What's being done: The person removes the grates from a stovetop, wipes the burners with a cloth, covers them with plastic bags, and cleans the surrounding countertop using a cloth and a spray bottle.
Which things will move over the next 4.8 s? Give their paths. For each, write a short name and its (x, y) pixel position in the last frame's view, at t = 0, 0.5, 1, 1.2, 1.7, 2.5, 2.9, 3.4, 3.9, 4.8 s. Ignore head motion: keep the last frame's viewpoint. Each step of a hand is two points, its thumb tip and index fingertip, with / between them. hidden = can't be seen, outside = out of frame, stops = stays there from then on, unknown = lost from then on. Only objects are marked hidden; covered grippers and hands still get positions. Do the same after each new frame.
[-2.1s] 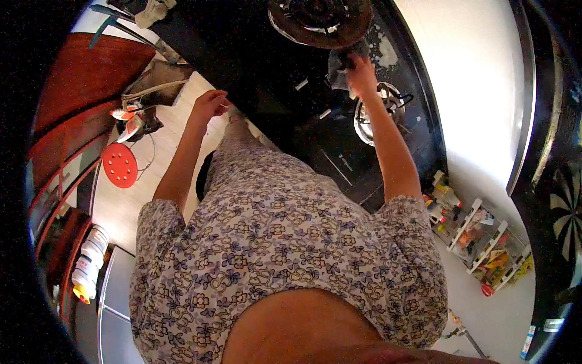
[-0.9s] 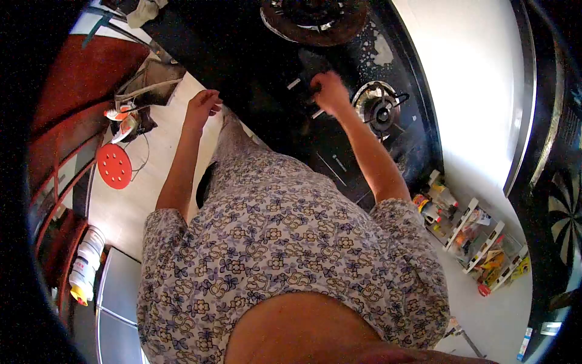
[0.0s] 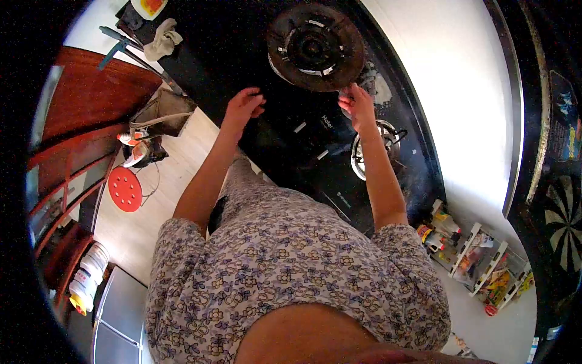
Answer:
brown metal burner shield ring: (316, 47) (334, 46) (394, 96) (428, 156) (393, 231) (373, 227) (370, 229) (367, 232) (362, 234) (360, 230)
black wire burner grate: (312, 46) (312, 46) (312, 46) (312, 46) (312, 46) (311, 44) (314, 39) outside outside (403, 122)
left hand: (259, 95)/(258, 89) (299, 50)/(294, 51) (326, 71)/(326, 63) (283, 75)/(283, 65) (272, 55)/(268, 50) (283, 35)/(274, 33) (297, 8)/(293, 9) outside outside (405, 88)/(397, 82)
right hand: (357, 83)/(350, 84) (369, 75)/(365, 73) (413, 139)/(411, 135) (420, 193)/(419, 190) (374, 255)/(373, 253) (355, 253)/(355, 250) (352, 254)/(353, 251) (349, 256)/(353, 253) (344, 261)/(345, 257) (346, 256)/(347, 252)

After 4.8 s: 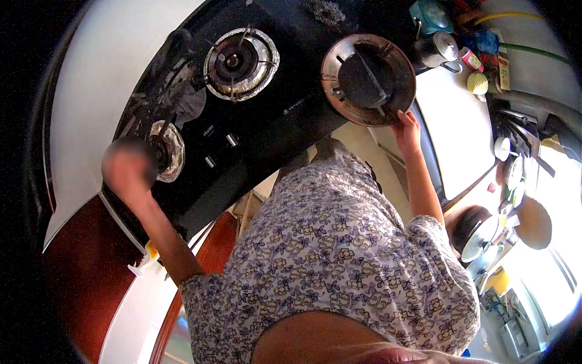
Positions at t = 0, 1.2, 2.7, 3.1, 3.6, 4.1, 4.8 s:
brown metal burner shield ring: (368, 80) (348, 82) (344, 77) (357, 85) (395, 94) (400, 114) (393, 110)
black wire burner grate: (159, 105) (350, 85) (355, 75) (371, 82) (423, 102) (421, 119) (404, 110)
black wire burner grate: (238, 62) (238, 62) (344, 59) (357, 69) (408, 87) (420, 114) (402, 111)
left hand: (120, 153)/(124, 148) (265, 92)/(254, 81) (337, 76)/(326, 78) (352, 108)/(347, 107) (398, 114)/(398, 107) (410, 141)/(412, 136) (395, 134)/(399, 132)
right hand: (400, 112)/(397, 107) (389, 117)/(386, 108) (382, 109)/(380, 100) (393, 118)/(392, 109) (410, 136)/(413, 129) (404, 156)/(407, 153) (405, 151)/(408, 146)

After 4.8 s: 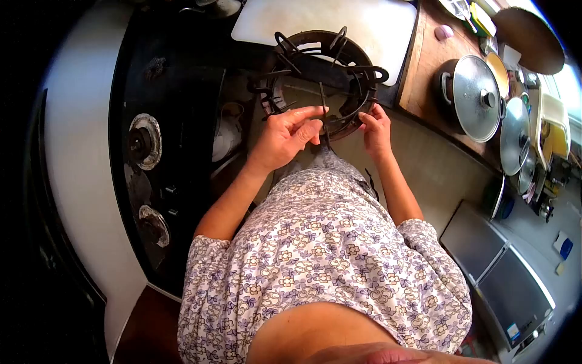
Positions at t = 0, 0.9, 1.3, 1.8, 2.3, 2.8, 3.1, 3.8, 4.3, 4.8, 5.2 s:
brown metal burner shield ring: (317, 86) (289, 87) (259, 87) (238, 94) (231, 105) (297, 83) (334, 86) (365, 38) stops
black wire burner grate: (321, 80) (290, 83) (258, 83) (234, 92) (227, 103) (298, 78) (339, 83) (371, 33) (366, 29) stops
black wire burner grate: (314, 86) (282, 88) (251, 94) (228, 103) (220, 112) (290, 85) (333, 87) (374, 38) (369, 33) (363, 31) (363, 31)
left hand: (317, 123)/(323, 114) (266, 134)/(263, 115) (252, 142)/(245, 120) (239, 148)/(231, 128) (230, 160)/(222, 139) (266, 137)/(263, 112) (293, 130)/(295, 106) (334, 68)/(335, 57) (342, 69)/(340, 61) (235, 160)/(234, 155) (235, 213)/(237, 211)
right hand: (362, 113)/(362, 106) (336, 104)/(335, 96) (314, 96)/(313, 90) (307, 81)/(301, 81) (363, 73)/(351, 75) (370, 88)/(358, 88) (391, 114)/(379, 113) (402, 96)/(391, 91) (380, 107)/(370, 104) (305, 100)/(299, 100) (247, 119)/(245, 119)

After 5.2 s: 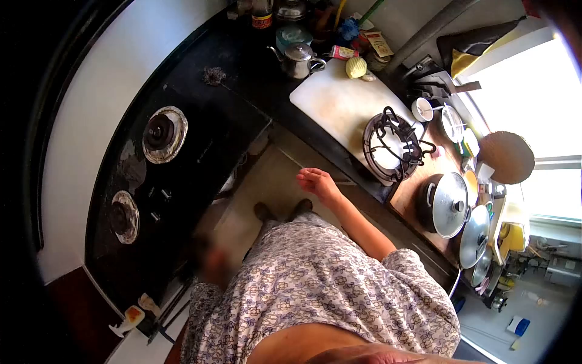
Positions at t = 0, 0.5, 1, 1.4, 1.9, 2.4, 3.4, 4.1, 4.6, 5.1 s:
clear plastic bag: hidden hidden hidden hidden hidden hidden (290, 331) (290, 331) (291, 331) outside
left hand: (219, 249)/(221, 248) (205, 244)/(208, 242) (238, 282)/(241, 281) (278, 304)/(279, 302) (295, 325)/(292, 324) (327, 342)/(326, 341) (363, 320)/(362, 317) (317, 349)/(314, 348) (309, 351)/(306, 350) (315, 360)/(322, 361)
right hand: (308, 171)/(303, 170) (275, 178)/(273, 175) (275, 184)/(271, 186) (260, 216)/(263, 221) (250, 287)/(247, 279) (246, 344)/(243, 335) outside (289, 354)/(285, 351) (284, 334)/(279, 333) outside

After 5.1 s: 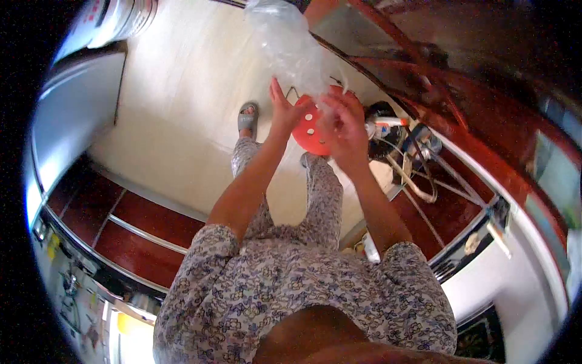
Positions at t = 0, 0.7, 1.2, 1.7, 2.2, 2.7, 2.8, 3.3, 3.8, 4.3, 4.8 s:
clear plastic bag: (291, 47) (357, 272) (400, 315) (421, 245) (447, 225) (449, 247) (448, 244) (453, 250) (453, 250) (447, 243) (450, 248)
beige rag: (472, 243) (472, 243) (472, 243) (476, 240) (466, 262) (446, 275) (452, 275) (452, 274) (451, 274) (451, 278) (442, 286)
left hand: (309, 104)/(279, 78) (367, 282)/(377, 267) (397, 321)/(400, 314) (436, 265)/(437, 257) (461, 246)/(461, 241) (464, 266)/(466, 260) (464, 263)/(464, 257) (468, 269)/(468, 267) (469, 269)/(469, 266) (467, 260)/(467, 257) (465, 267)/(465, 262)
right hand: (317, 123)/(318, 104) (374, 319)/(398, 313) (400, 342)/(407, 335) (471, 268)/(480, 270) (469, 284)/(472, 283) (453, 285)/(456, 285) (454, 282)/(457, 281) (454, 286)/(458, 284) (453, 284)/(458, 283) (452, 287)/(457, 285) (444, 292)/(449, 290)

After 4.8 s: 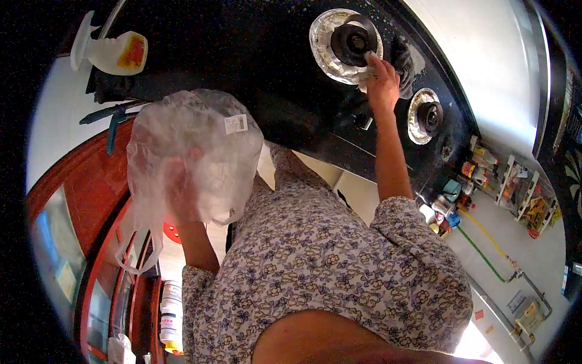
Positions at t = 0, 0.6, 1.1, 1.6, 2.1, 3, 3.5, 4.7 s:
clear plastic bag: (195, 157) (196, 157) (200, 154) (202, 152) (197, 154) (194, 153) (210, 133) (258, 92)
beige rag: (368, 71) (367, 72) (369, 75) (369, 76) (366, 87) (318, 98) (353, 128) (353, 127)
left hand: (175, 176)/(178, 163) (185, 167)/(186, 161) (183, 168)/(182, 158) (182, 163)/(186, 157) (179, 171)/(179, 157) (179, 168)/(176, 158) (183, 149)/(187, 135) (262, 97)/(272, 94)
right hand: (374, 77)/(373, 60) (369, 55)/(376, 55) (372, 65)/(369, 61) (370, 62)/(368, 65) (366, 78)/(370, 71) (319, 76)/(327, 55) (373, 111)/(356, 108) (382, 88)/(382, 77)

